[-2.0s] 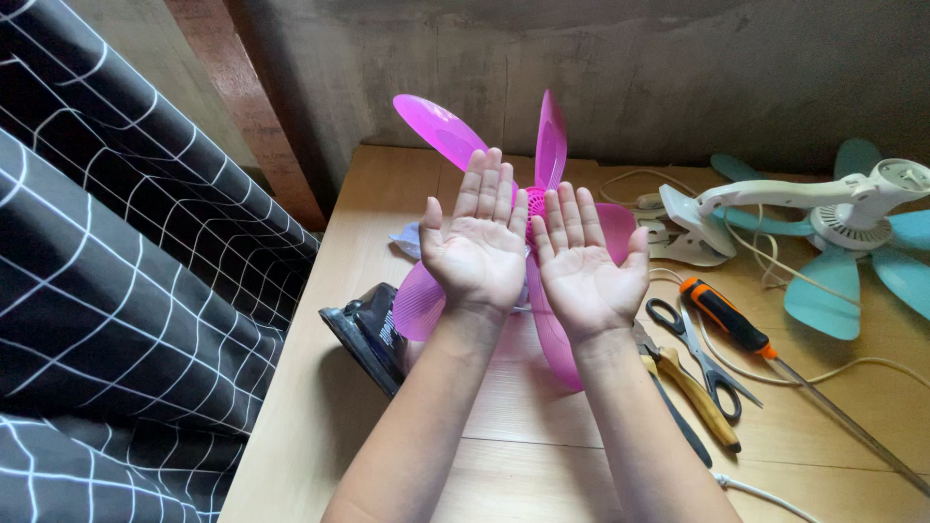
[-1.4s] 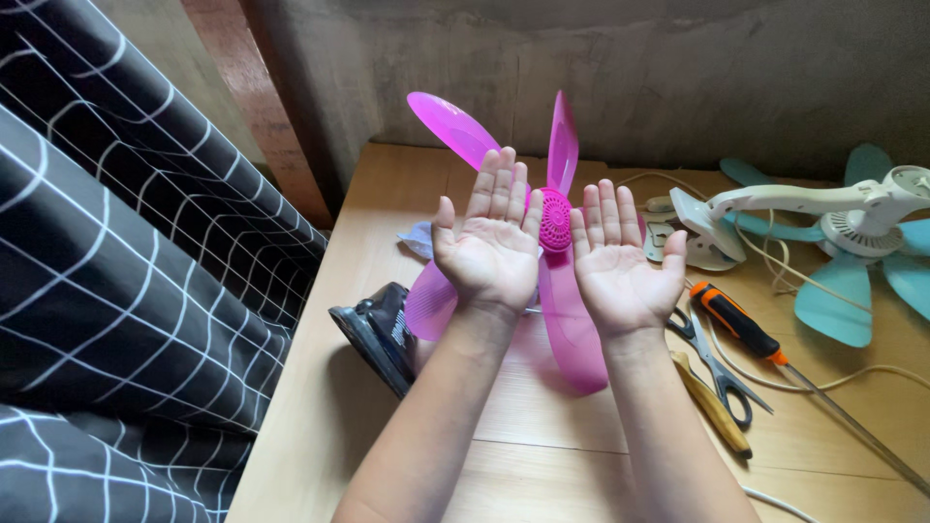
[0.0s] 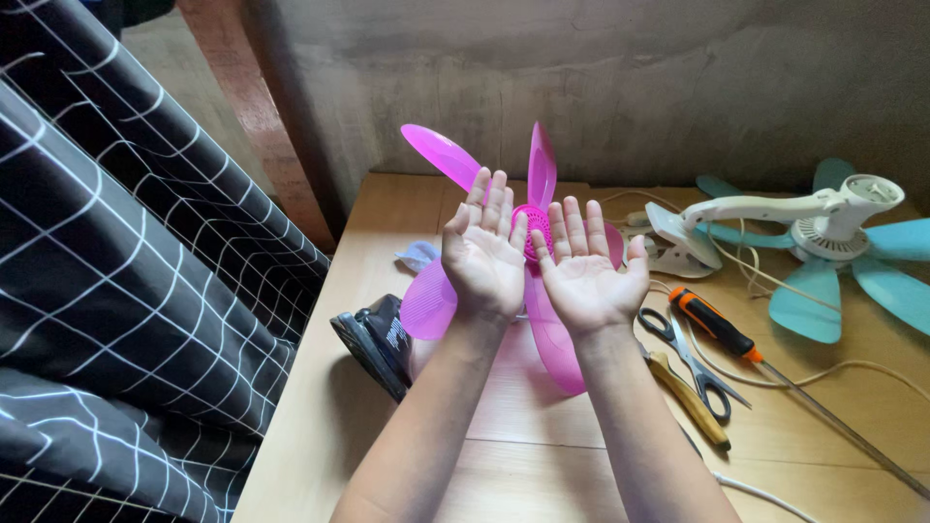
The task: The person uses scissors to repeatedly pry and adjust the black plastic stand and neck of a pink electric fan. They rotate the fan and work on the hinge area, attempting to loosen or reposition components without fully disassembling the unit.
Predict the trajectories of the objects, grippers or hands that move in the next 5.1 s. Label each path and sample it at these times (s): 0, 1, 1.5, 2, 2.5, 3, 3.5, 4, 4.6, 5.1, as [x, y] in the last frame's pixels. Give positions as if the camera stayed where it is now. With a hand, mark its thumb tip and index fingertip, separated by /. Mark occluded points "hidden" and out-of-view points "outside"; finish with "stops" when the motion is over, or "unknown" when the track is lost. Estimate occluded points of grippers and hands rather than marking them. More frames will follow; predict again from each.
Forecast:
pink clip fan with black stand: [529, 264] [529, 264] [502, 272] [514, 251] [526, 220] [512, 199] [494, 197] [451, 181] [428, 197] [389, 215]
left hand: [459, 209]/[483, 166] [482, 265]/[451, 219] [490, 277]/[462, 245] [447, 244]/[465, 207] [500, 247]/[512, 208] [525, 231]/[524, 222] [514, 221]/[503, 223] [472, 188]/[471, 188] [414, 178]/[439, 191] [404, 200]/[410, 201]
right hand: [640, 234]/[591, 197] [627, 226]/[593, 210] [573, 254]/[569, 279] [564, 241]/[560, 251] [607, 217]/[602, 212] [648, 197]/[604, 197] [792, 229]/[674, 156] [568, 289]/[558, 289] [576, 305]/[574, 306] [636, 258]/[629, 256]

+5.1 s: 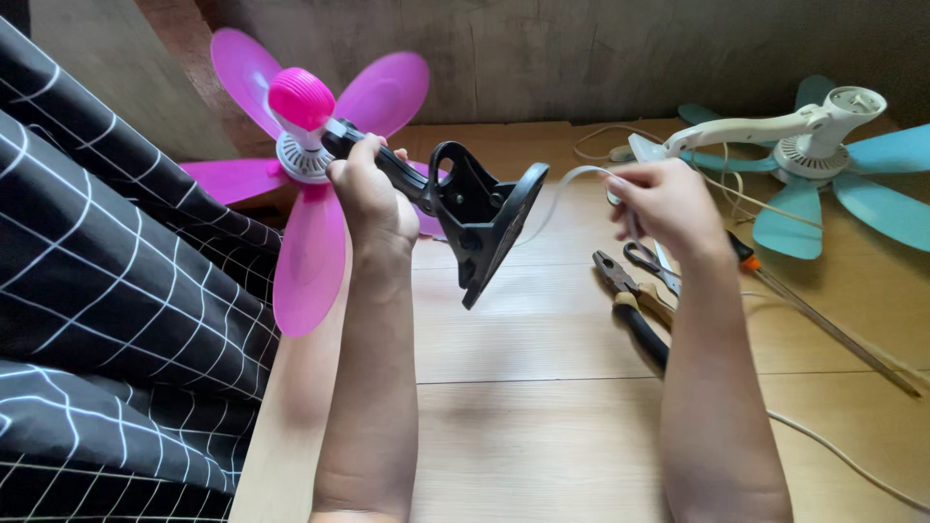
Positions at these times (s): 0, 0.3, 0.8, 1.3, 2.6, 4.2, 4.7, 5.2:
pink clip fan with black stand: [356, 153] [374, 151] [410, 189] [399, 199] [395, 199] [392, 201] [396, 199] [405, 207]
orange and black screwdriver: [760, 272] [760, 272] [760, 272] [760, 272] [760, 272] [620, 232] [636, 243] [636, 243]
left hand: [371, 137]/[378, 139] [407, 149]/[398, 143] [439, 194]/[419, 183] [404, 210]/[418, 223] [408, 217]/[428, 230] [413, 218]/[423, 217] [399, 217]/[414, 210] [441, 227]/[441, 206]
right hand: [610, 184]/[604, 184] [549, 165]/[544, 155] [610, 222]/[603, 197] [751, 435]/[729, 344] [703, 294]/[707, 282] outside [500, 156]/[522, 126] [497, 268]/[501, 232]

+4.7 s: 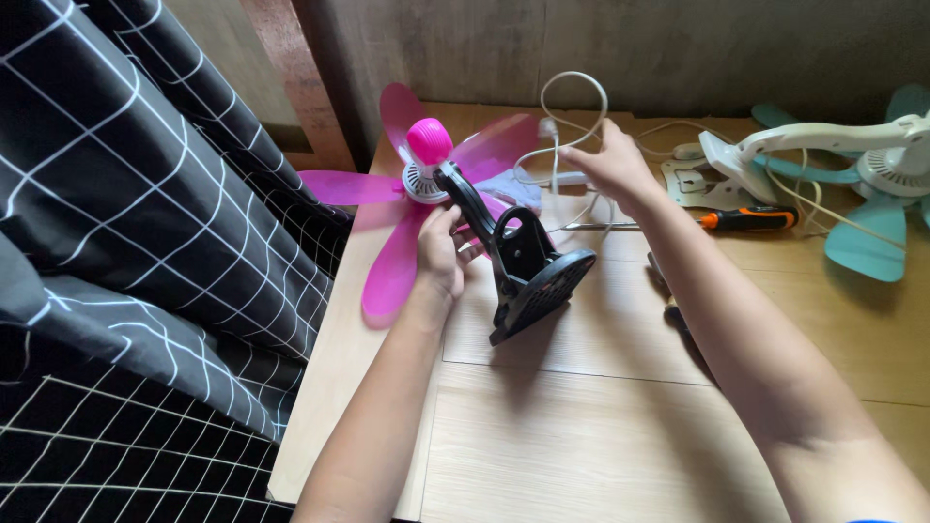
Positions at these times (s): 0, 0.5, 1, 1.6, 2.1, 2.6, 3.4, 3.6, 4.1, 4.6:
pink clip fan with black stand: [453, 186] [467, 195] [494, 204] [481, 207] [477, 211] [470, 225] [473, 221] [476, 207] [515, 183] [533, 187]
left hand: [456, 204]/[470, 199] [498, 218]/[499, 197] [527, 228]/[522, 198] [517, 225]/[507, 209] [520, 235]/[525, 227] [527, 244]/[540, 244] [520, 238]/[533, 231] [512, 235]/[533, 223] [535, 240]/[552, 229] [522, 230]/[518, 184]
right hand: [565, 151]/[589, 121] [562, 267]/[569, 230] [653, 210]/[650, 194] [690, 235]/[686, 195] [657, 270]/[672, 217] [601, 323]/[648, 226] [601, 327]/[637, 254] [622, 320]/[630, 262] [655, 299]/[593, 281] [598, 328]/[573, 339]

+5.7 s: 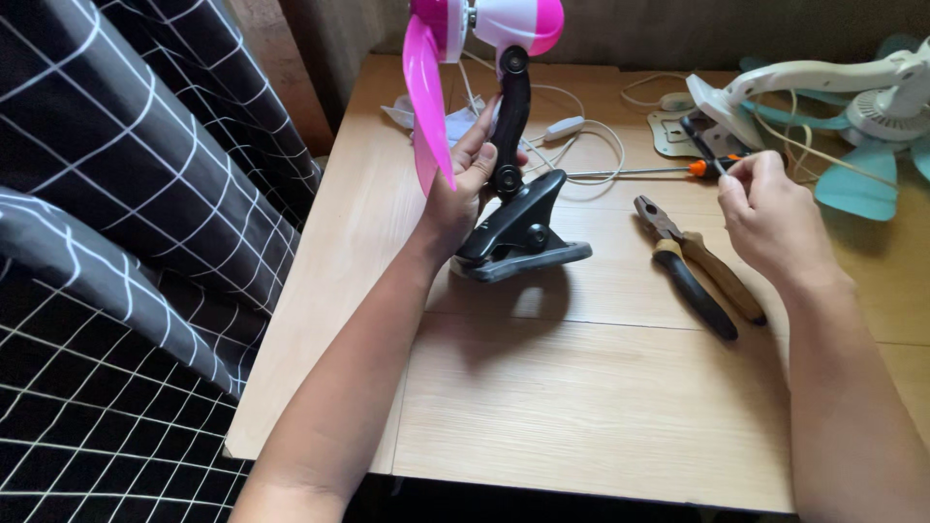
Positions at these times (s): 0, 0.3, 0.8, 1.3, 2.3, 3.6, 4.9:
pink clip fan with black stand: [509, 96] [511, 96] [506, 87] [517, 87] [519, 91] [482, 104] [532, 91]
black-handled scissors: [715, 160] [633, 196] [605, 213] [597, 223] [594, 221] [625, 190] [658, 200]
left hand: [494, 144]/[499, 97] [498, 145]/[501, 98] [500, 143]/[495, 92] [513, 148]/[504, 90] [518, 154]/[506, 92] [512, 147]/[498, 109] [499, 150]/[497, 145]
right hand: [722, 180]/[730, 182] [647, 192]/[631, 200] [622, 214]/[603, 223] [612, 224]/[598, 238] [617, 220]/[605, 232] [591, 222]/[597, 187] [662, 187]/[643, 199]

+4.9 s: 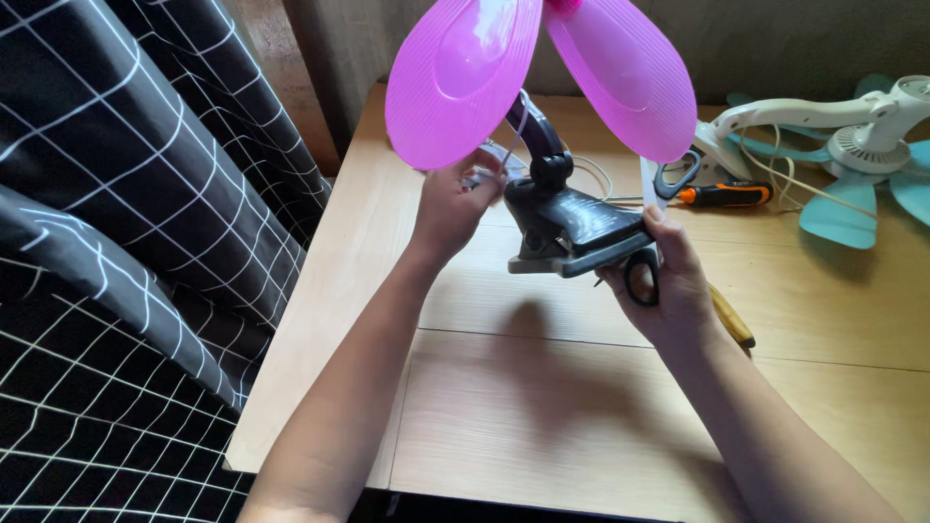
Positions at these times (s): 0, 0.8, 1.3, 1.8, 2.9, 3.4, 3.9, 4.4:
pink clip fan with black stand: [535, 122] [597, 101] [513, 132] [466, 128] [450, 114] [448, 114] [446, 120] [440, 140]
black-handled scissors: [652, 225] [683, 213] [630, 226] [696, 217] [655, 222] [614, 252] [628, 229] [633, 235]
left hand: [504, 176]/[502, 171] [561, 257]/[563, 229] [513, 166]/[524, 147] [503, 157]/[485, 141] [473, 138]/[466, 134] [464, 131]/[464, 142] [441, 136]/[465, 142] [415, 136]/[472, 128]
right hand: [656, 213]/[639, 224] [686, 198]/[654, 206] [639, 225]/[623, 242] [634, 223]/[646, 218] [650, 222]/[662, 194] [583, 249]/[572, 241] [610, 246]/[599, 215] [609, 245]/[594, 232]

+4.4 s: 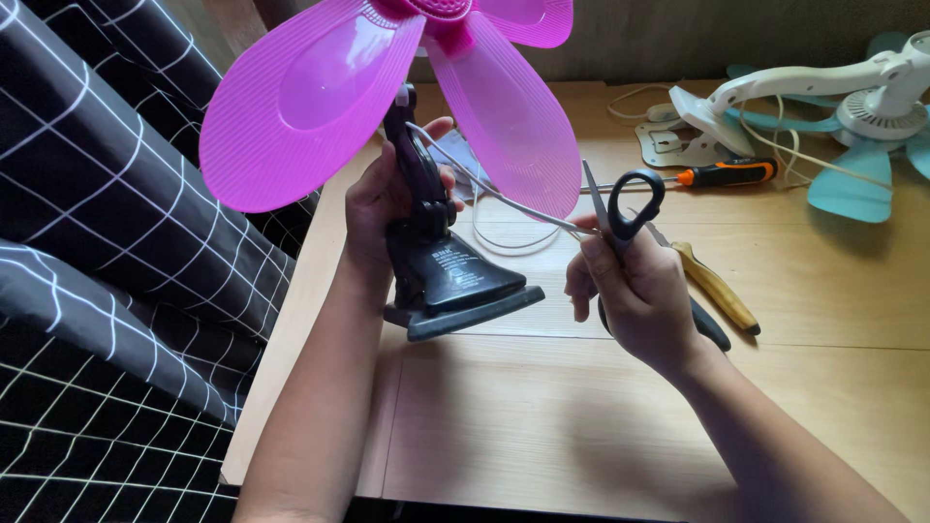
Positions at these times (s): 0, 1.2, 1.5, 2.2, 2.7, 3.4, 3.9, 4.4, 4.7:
pink clip fan with black stand: [410, 142] [433, 123] [424, 125] [425, 125] [434, 123] [434, 124] [437, 125] [431, 124] [424, 122]
black-handled scissors: [613, 230] [550, 234] [539, 229] [536, 222] [507, 214] [509, 212] [515, 222] [498, 225] [510, 216]
left hand: [381, 141]/[443, 128] [452, 142]/[452, 141] [443, 142]/[442, 139] [444, 141]/[444, 141] [453, 144]/[449, 139] [454, 144]/[450, 141] [455, 146]/[452, 146] [451, 145]/[449, 143] [448, 139]/[442, 140]
right hand: [589, 241]/[574, 228] [556, 237]/[540, 252] [541, 226]/[527, 246] [533, 220]/[522, 241] [547, 235]/[558, 241] [522, 228]/[551, 257] [524, 239]/[544, 255] [552, 223]/[561, 222] [531, 229]/[541, 228]

